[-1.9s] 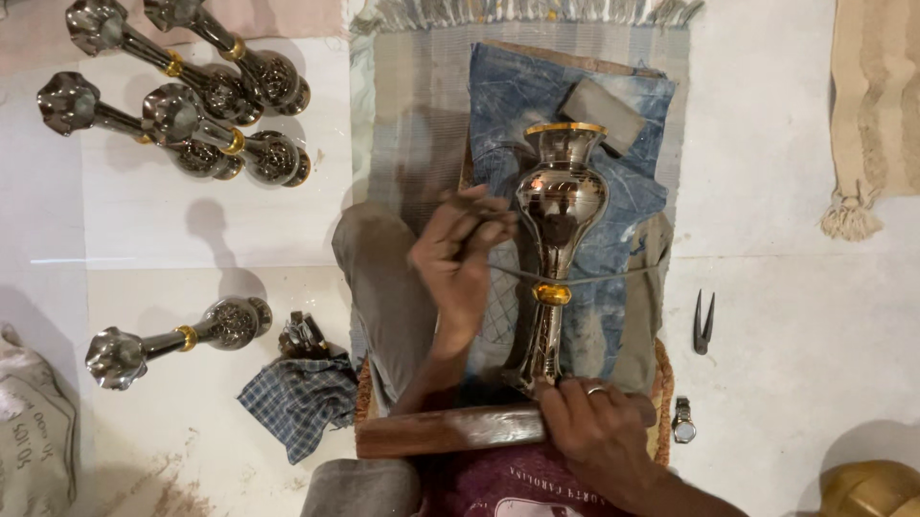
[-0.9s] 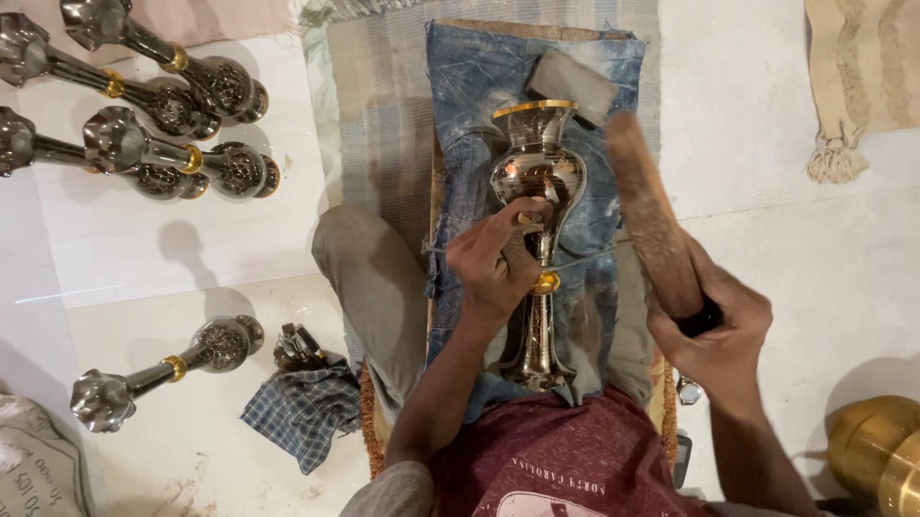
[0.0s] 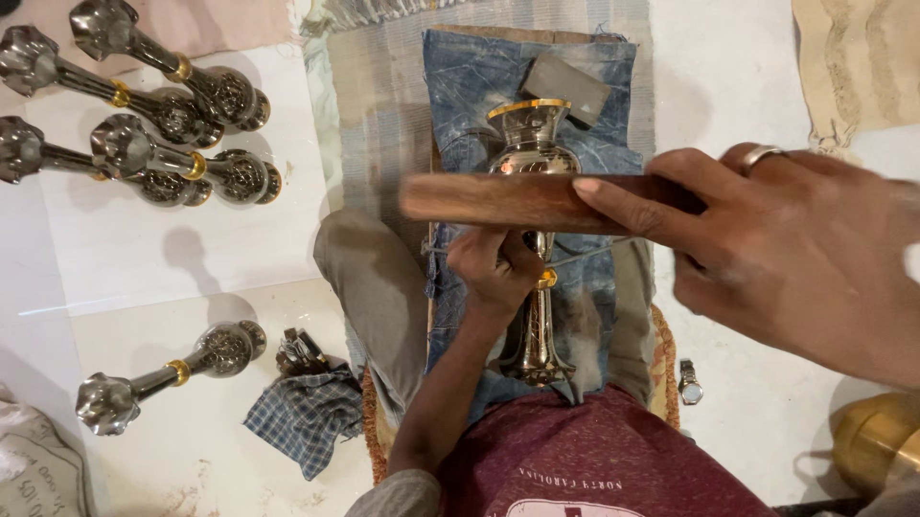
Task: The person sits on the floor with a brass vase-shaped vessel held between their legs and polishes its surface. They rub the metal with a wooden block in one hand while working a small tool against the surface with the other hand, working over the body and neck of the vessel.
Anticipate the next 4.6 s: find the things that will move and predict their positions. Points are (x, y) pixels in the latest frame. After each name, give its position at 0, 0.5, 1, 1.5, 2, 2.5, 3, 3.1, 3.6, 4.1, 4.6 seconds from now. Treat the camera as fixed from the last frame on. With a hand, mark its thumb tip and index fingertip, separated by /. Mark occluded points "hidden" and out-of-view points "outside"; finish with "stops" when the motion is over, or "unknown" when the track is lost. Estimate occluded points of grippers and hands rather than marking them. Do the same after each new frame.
wooden striking block: (618, 205) (633, 210) (656, 220) (653, 220) (612, 190) (645, 178) (639, 203) (637, 187) (684, 115) (689, 141) (687, 169)
small metal chisel: hidden hidden (560, 203) (537, 209) (518, 215) (482, 170) (528, 157) (532, 158) (533, 148) (561, 151) (565, 155)
left hand: (506, 224)/(520, 214) (517, 238)/(527, 208) (529, 222)/(557, 188) (527, 225)/(558, 200) (504, 226)/(517, 205) (499, 183)/(488, 157) (520, 158)/(519, 135) (522, 161)/(521, 135) (507, 172)/(518, 128) (552, 168)/(573, 125) (547, 171)/(589, 132)
right hand: (675, 234)/(599, 189) (695, 261)/(628, 185) (692, 284)/(695, 205) (701, 265)/(690, 211) (671, 238)/(607, 166) (622, 259)/(638, 196) (649, 275)/(669, 207) (660, 259)/(676, 183) (735, 197)/(719, 90) (736, 212)/(731, 96) (743, 243)/(749, 143)

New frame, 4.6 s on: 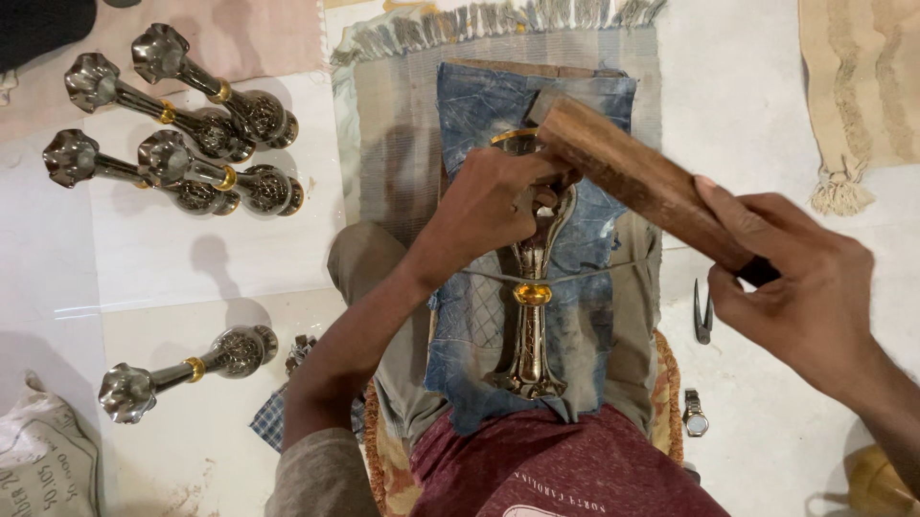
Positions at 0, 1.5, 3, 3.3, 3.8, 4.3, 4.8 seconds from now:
wooden striking block: (668, 198) (643, 142) (640, 173) (639, 189) (687, 177) (678, 201) (704, 273)
small metal chisel: (558, 181) (515, 166) (536, 179) (541, 187) (564, 182) (587, 178) (607, 204)
left hand: (541, 195)/(579, 161) (497, 180)/(512, 152) (528, 184)/(533, 163) (527, 201)/(529, 171) (538, 214)/(551, 176) (547, 195)/(602, 168) (563, 203)/(617, 193)
right hand: (723, 269)/(724, 176) (725, 199)/(651, 114) (635, 250)/(656, 176) (683, 252)/(679, 182) (732, 214)/(686, 158) (724, 276)/(727, 199) (682, 333)/(733, 281)

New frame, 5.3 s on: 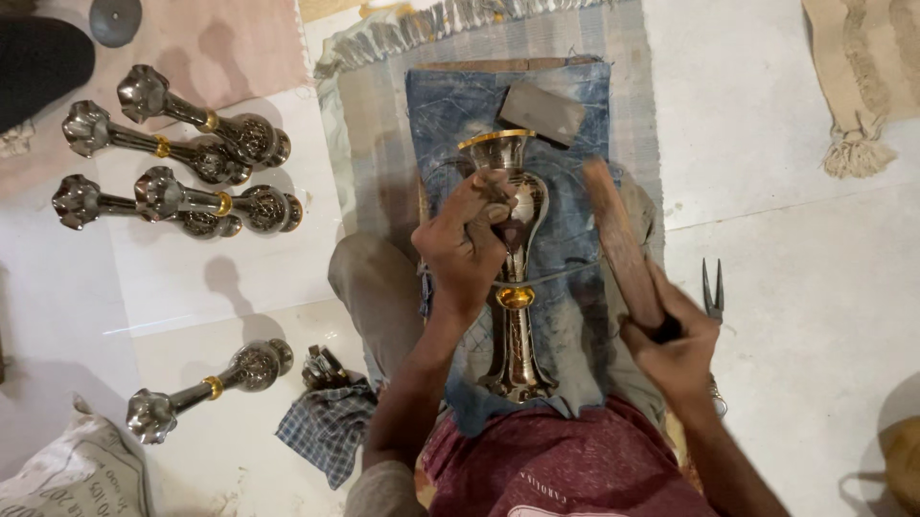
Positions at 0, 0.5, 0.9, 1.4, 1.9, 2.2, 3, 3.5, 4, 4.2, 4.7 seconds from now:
wooden striking block: (627, 256) (642, 166) (579, 169) (636, 196) (657, 216) (681, 264) (613, 215) (539, 203) (585, 170) (617, 214) (620, 170)
small metal chisel: (492, 190) (482, 195) (502, 197) (526, 200) (550, 203) (564, 218) (487, 201) (467, 196) (447, 190) (475, 191) (502, 184)
left hand: (478, 202)/(493, 170) (481, 207)/(486, 176) (483, 206)/(486, 186) (493, 228)/(503, 192) (514, 232)/(537, 206) (524, 218)/(568, 212) (469, 214)/(479, 181) (487, 227)/(484, 205) (461, 201)/(449, 182) (464, 189)/(473, 167) (468, 195)/(493, 174)
right hand: (626, 319)/(650, 260) (716, 191)/(614, 144) (654, 215)/(556, 138) (677, 227)/(591, 172) (707, 280)/(705, 212) (669, 322)/(711, 278) (643, 281)/(654, 222) (618, 232)/(518, 182) (604, 256)/(604, 159) (608, 278)/(624, 206) (675, 245)/(655, 158)

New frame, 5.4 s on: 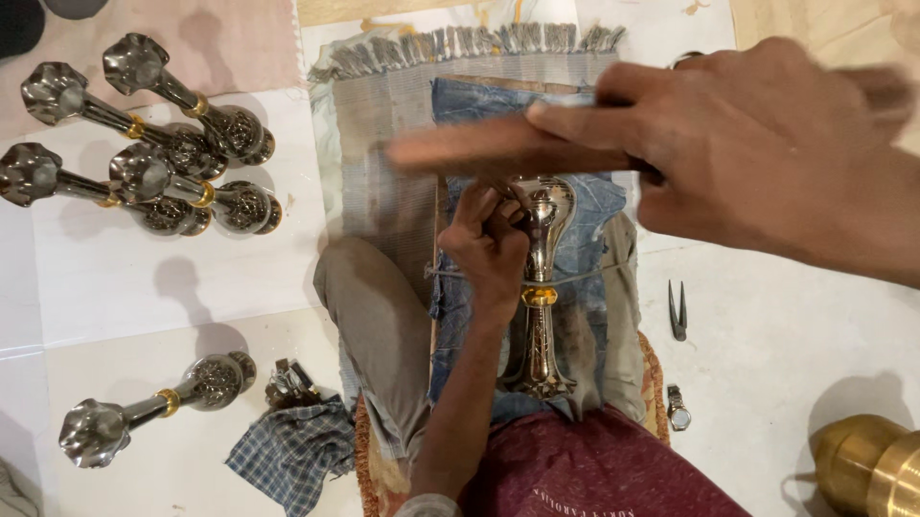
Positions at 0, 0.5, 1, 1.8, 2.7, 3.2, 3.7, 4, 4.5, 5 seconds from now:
wooden striking block: (625, 129) (585, 132) (634, 150) (623, 166) (697, 207) (722, 208) (641, 187) (605, 185) (616, 169) (663, 182)
small metal chisel: (505, 191) (496, 196) (489, 208) (538, 175) (564, 198) (548, 196) (538, 198) (533, 199) (523, 200) (556, 197)
left hand: (499, 205)/(506, 184) (497, 198)/(504, 190) (500, 202)/(494, 190) (519, 178)/(532, 152) (550, 210)/(573, 189) (530, 204)/(550, 184) (506, 221)/(514, 193) (498, 226)/(508, 200) (503, 212)/(518, 184) (530, 216)/(558, 182)
right hand: (665, 188)/(565, 106) (610, 177)/(497, 106) (669, 200)/(570, 142) (653, 231)/(653, 160) (706, 273)/(715, 201) (714, 279)/(735, 212) (695, 218)/(608, 161) (669, 226)/(561, 161) (678, 223)/(637, 136) (679, 249)/(675, 162)

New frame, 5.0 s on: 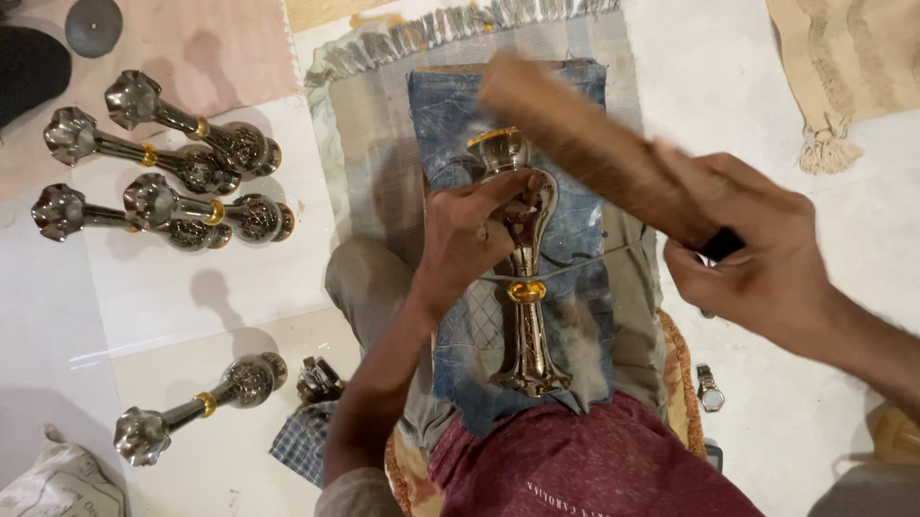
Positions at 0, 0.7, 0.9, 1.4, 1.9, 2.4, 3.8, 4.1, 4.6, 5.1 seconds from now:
wooden striking block: (625, 169) (638, 233) (650, 230) (613, 221) (599, 224) (611, 223) (619, 370) (540, 424) (544, 409) (547, 451)
small metal chisel: (529, 190) (548, 220) (526, 211) hidden hidden hidden (436, 210) (484, 340) (492, 318) (484, 333)
left hand: (505, 211)/(526, 175) (528, 221)/(546, 219) (496, 222)/(521, 198) (486, 235)/(487, 216) (496, 230)/(494, 230) (501, 228)/(507, 214) (438, 204)/(437, 196) (491, 345)/(480, 324) (514, 334)/(506, 312) (497, 341)/(485, 325)
right hand: (654, 239)/(632, 148) (671, 288)/(676, 232) (684, 278)/(682, 225) (678, 266)/(577, 199) (655, 256)/(562, 206) (669, 259)/(606, 208) (598, 387)/(610, 363) (570, 415)/(573, 366) (566, 411)/(568, 364) (571, 409)/(558, 392)

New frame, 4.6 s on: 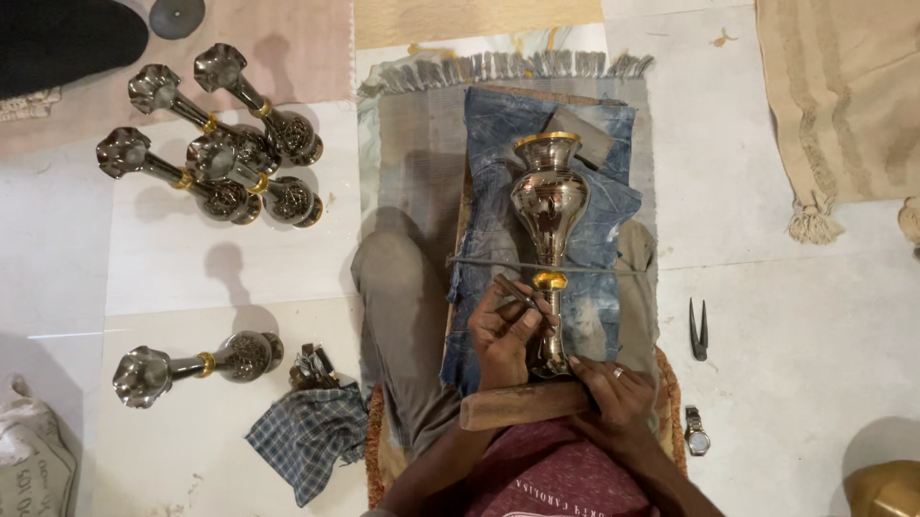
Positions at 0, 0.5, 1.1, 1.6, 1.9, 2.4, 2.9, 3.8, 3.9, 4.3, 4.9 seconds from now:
wooden striking block: (546, 402) (550, 431) (591, 397) (642, 327) (596, 247) (621, 219) (646, 249) (660, 297) (664, 288) (640, 200) (663, 210)
small metal chisel: (517, 294) (510, 303) (513, 252) (535, 208) (527, 225) (542, 224) (559, 223) (600, 234) (599, 232) (539, 218) (550, 169)
left hand: (536, 310)/(530, 291) (521, 311)/(512, 296) (524, 261)/(523, 248) (533, 210)/(542, 196) (534, 226)/(537, 218) (537, 227)/(543, 219) (557, 231)/(584, 204) (578, 217)/(615, 227) (564, 216)/(610, 222) (533, 226)/(547, 205) (546, 179)/(552, 153)
right hand: (566, 410)/(575, 359) (576, 395)/(567, 375) (590, 390)/(594, 366) (594, 341)/(604, 328) (619, 297)/(632, 245) (646, 242)/(590, 201) (684, 309)/(690, 249) (654, 331)/(681, 299) (662, 333)/(691, 292) (678, 231)/(668, 173) (629, 270)/(670, 213)

